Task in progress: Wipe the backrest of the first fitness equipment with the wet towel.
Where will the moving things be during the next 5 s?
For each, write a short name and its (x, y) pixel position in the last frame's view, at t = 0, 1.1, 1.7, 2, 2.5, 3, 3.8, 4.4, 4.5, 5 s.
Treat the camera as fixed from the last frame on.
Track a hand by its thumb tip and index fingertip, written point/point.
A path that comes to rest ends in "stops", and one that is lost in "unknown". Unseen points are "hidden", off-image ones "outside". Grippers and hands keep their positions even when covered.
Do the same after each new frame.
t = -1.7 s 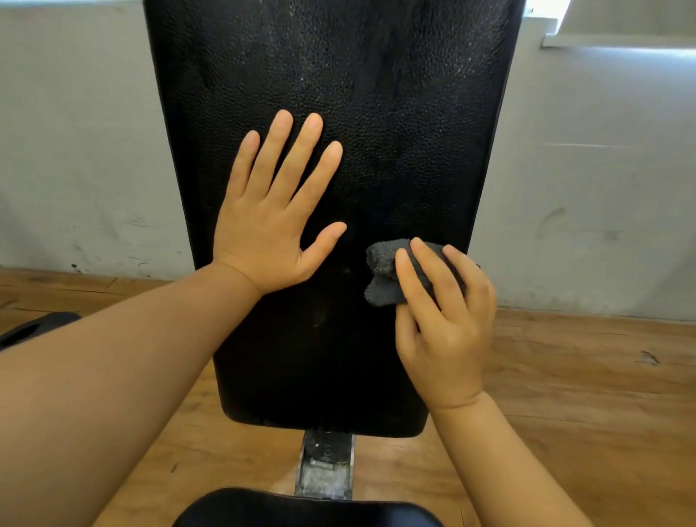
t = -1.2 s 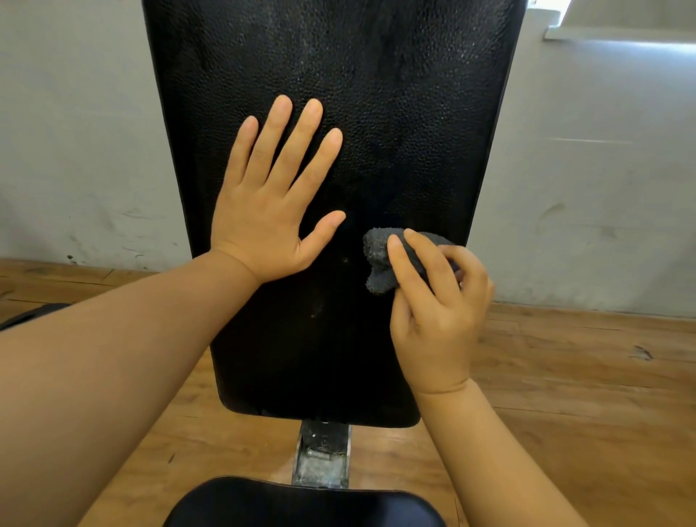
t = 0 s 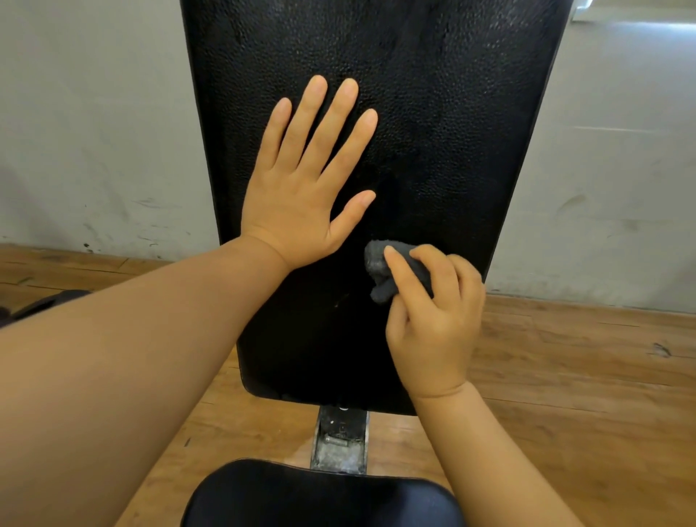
dark gray towel: (399, 271) (365, 308) (398, 309) (391, 337) (439, 308) (428, 342) (412, 360) (390, 384) (386, 376) (366, 384)
left hand: (368, 178)/(362, 103) (365, 177)/(356, 104) (344, 255)/(365, 198) (345, 255)/(366, 199) (346, 254)/(366, 199) (345, 252)/(365, 199) (343, 254)/(364, 209) (341, 259)/(364, 208) stops
right hand: (423, 266)/(396, 244) (379, 308)/(360, 288) (420, 308)/(393, 291) (408, 339)/(386, 323) (459, 315)/(433, 295) (446, 351)/(424, 329) (426, 376)/(407, 349) (404, 397)/(385, 372) (402, 389)/(384, 364) (382, 390)/(360, 372)

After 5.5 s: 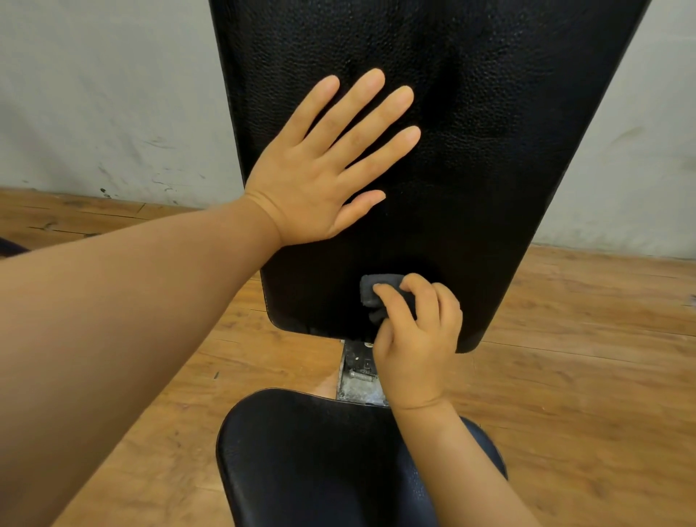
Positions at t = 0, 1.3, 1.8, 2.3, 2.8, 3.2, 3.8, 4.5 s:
dark gray towel: (389, 294) (372, 356) (419, 361) (470, 331) (455, 352) (458, 338) (422, 337) (368, 350)
right hand: (403, 303)/(388, 279) (387, 364)/(371, 348) (437, 365)/(418, 351) (478, 351)/(463, 324) (461, 365)/(445, 345) (469, 352)/(450, 330) (438, 351)/(418, 327) (378, 358)/(362, 337)

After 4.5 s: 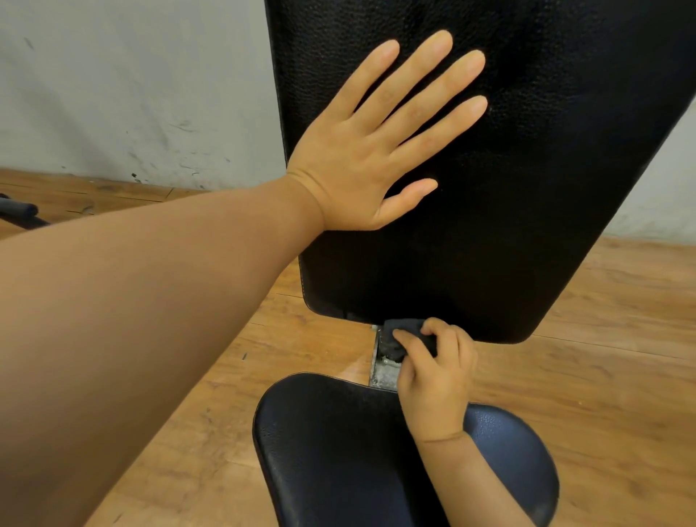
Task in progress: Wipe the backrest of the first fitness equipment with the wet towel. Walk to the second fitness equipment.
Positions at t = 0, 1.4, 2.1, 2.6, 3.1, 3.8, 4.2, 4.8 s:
dark gray towel: (409, 338) (339, 327) (310, 310) (354, 298) outside hidden hidden hidden
left hand: (436, 159)/(467, 77) (436, 159)/(467, 76) (435, 162)/(469, 79) (425, 185)/(469, 95) unknown
right hand: (420, 347)/(402, 324) (345, 333)/(329, 315) (314, 322)/(300, 302) (360, 314)/(348, 282) unknown

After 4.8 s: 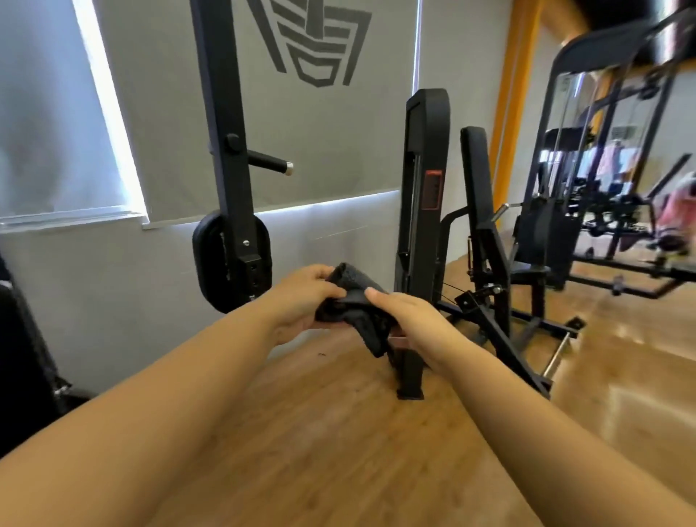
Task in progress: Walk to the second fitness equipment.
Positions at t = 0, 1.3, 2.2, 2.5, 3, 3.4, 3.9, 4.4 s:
dark gray towel: (355, 306) (670, 265) (664, 216) (646, 204) (610, 200) (579, 195) (553, 193) (543, 188)
left hand: (342, 294)/(352, 285) (667, 251)/(659, 249) (659, 210)/(654, 211) (642, 199)/(638, 199) (608, 195)/(605, 197) (576, 192)/(574, 193) (549, 190)/(552, 190) (540, 185)/(542, 186)
right hand: (363, 291)/(360, 304) (673, 254)/(679, 256) (664, 208)/(670, 207) (646, 198)/(647, 198) (610, 194)/(609, 197) (580, 190)/(578, 189) (553, 187)/(551, 186) (543, 184)/(542, 182)

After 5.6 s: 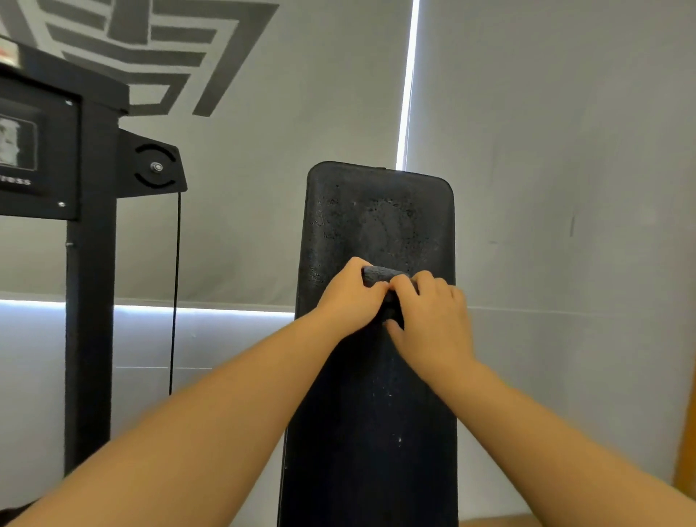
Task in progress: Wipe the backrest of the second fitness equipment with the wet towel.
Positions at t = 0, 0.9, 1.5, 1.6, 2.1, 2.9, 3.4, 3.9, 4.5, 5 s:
dark gray towel: (386, 288) (336, 168) (359, 183) (359, 193) (366, 201) (387, 187) (390, 198) (404, 192) (424, 203) (425, 208)
left hand: (387, 276)/(380, 271) (373, 289)/(359, 247) stops
right hand: (394, 335)/(399, 300) (352, 176)/(339, 158) (375, 191)/(361, 184) (375, 205)/(360, 195) (381, 208)/(368, 202) (404, 188)/(389, 185) (394, 211)/(393, 201) (413, 201)/(406, 194) (432, 216)/(426, 206) (434, 220)/(428, 210)

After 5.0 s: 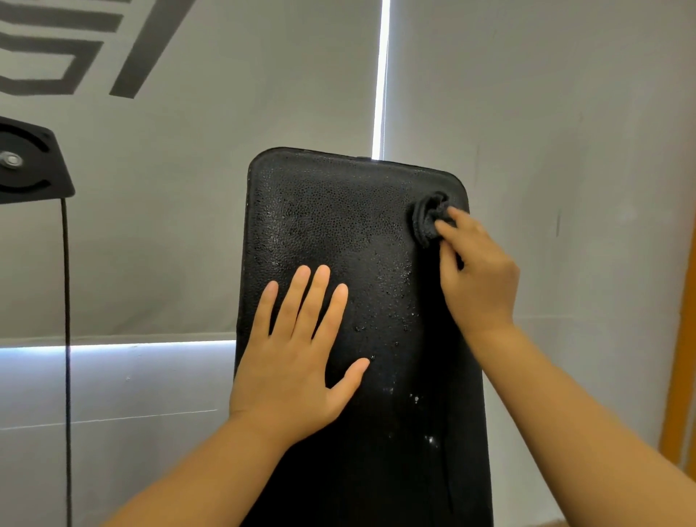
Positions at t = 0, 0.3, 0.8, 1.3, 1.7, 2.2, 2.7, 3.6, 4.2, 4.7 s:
dark gray towel: (434, 218) (428, 199) (410, 212) (392, 232) (376, 251) (368, 264) (370, 260) (366, 246) (350, 261) (337, 259)
left hand: (358, 352)/(332, 284) (358, 351)/(332, 284) (358, 352)/(332, 283) (357, 353)/(333, 282) (356, 350)/(332, 281) (356, 348)/(332, 281) (357, 348)/(331, 280) (357, 350)/(331, 281) (352, 377)/(321, 307) (348, 396)/(320, 329)
right hand: (449, 237)/(437, 221) (442, 216)/(430, 202) (426, 228)/(413, 214) (409, 246)/(393, 233) (393, 268)/(378, 254) (385, 281)/(369, 269) (384, 282)/(369, 271) (383, 266)/(368, 255) (367, 287)/(353, 274) (354, 281)/(338, 272)

